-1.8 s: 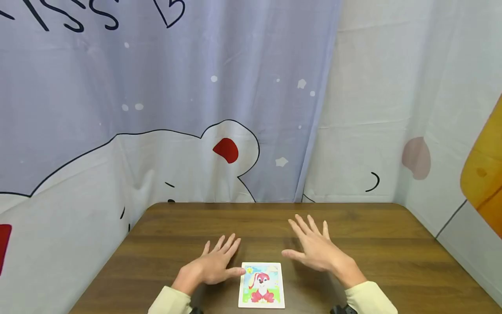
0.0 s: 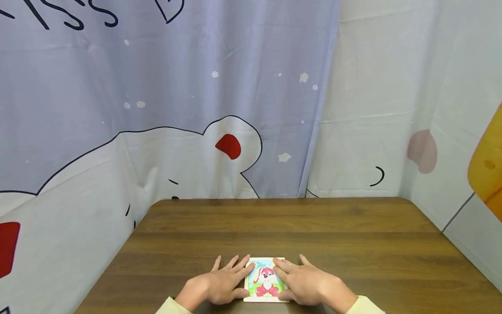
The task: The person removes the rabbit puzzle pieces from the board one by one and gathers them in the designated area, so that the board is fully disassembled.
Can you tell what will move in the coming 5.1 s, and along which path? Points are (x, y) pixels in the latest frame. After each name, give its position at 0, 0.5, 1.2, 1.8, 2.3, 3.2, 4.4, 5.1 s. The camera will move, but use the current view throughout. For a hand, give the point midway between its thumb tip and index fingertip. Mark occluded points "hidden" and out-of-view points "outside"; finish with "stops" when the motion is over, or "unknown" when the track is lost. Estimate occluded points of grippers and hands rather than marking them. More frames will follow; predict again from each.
blue puzzle piece with yellow sun: (254, 264) (254, 264) (254, 264) (254, 264) (253, 265) (255, 265) (303, 262) (301, 262)
right hand: (272, 280) (272, 281) (272, 281) (258, 275) (256, 265) (252, 264) (300, 259) (300, 262)

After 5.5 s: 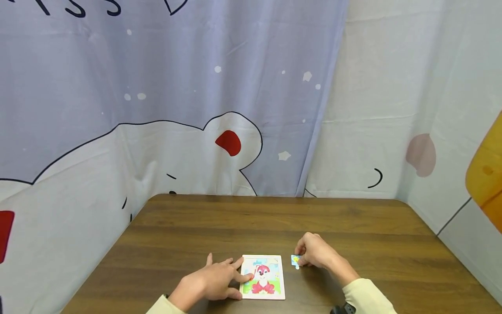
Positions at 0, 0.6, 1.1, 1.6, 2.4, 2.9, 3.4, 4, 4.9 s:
right hand: (295, 259) (294, 259) (293, 258) (292, 258) (264, 258) (254, 264) stops

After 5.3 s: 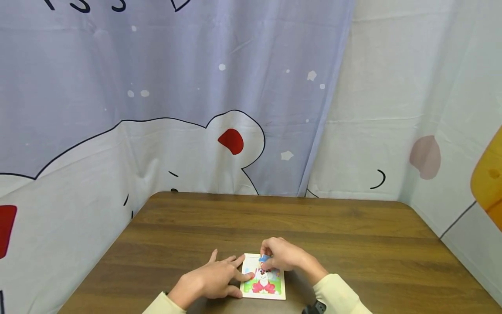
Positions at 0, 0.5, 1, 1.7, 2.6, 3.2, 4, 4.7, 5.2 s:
blue and pink puzzle piece: (265, 259) (266, 253) (280, 247) (314, 258) stops
right hand: (260, 262) (260, 257) (273, 248) (310, 255) (309, 258) (309, 258) (298, 246) (268, 265) (269, 266)

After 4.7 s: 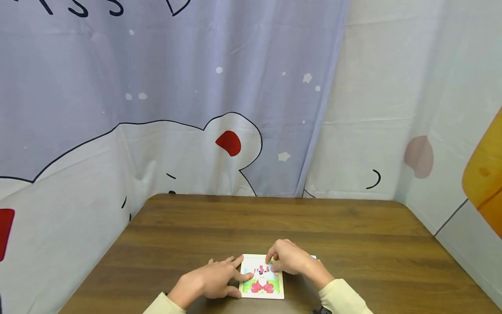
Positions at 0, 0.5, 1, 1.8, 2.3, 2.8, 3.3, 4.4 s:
yellow and blue corner puzzle piece: (273, 262) (273, 262) (271, 261) (273, 261) (297, 250) (327, 255) (327, 261) (326, 261)
right hand: (267, 265) (267, 266) (266, 266) (267, 258) (291, 247) (320, 252) (325, 259) (323, 257)

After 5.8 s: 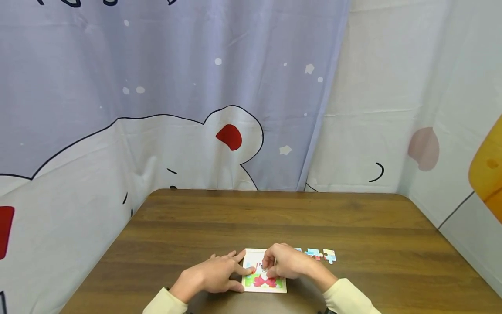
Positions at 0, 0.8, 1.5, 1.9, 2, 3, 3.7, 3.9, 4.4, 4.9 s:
right hand: (264, 271) (261, 271) (255, 269) (253, 269) (253, 269) (255, 268) (255, 265) stops

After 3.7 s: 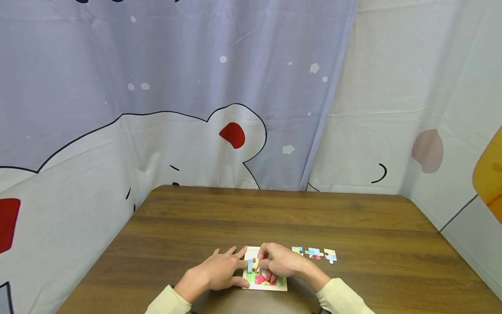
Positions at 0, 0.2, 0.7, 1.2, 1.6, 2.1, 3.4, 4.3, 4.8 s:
puzzle piece with rabbit ear: (253, 265) (254, 265) (254, 265) (256, 263) (278, 266) (298, 261) (300, 268) (301, 270) hidden
right hand: (256, 263) (257, 262) (256, 262) (259, 260) (272, 252) (295, 260) (300, 270) (285, 258) (261, 260)

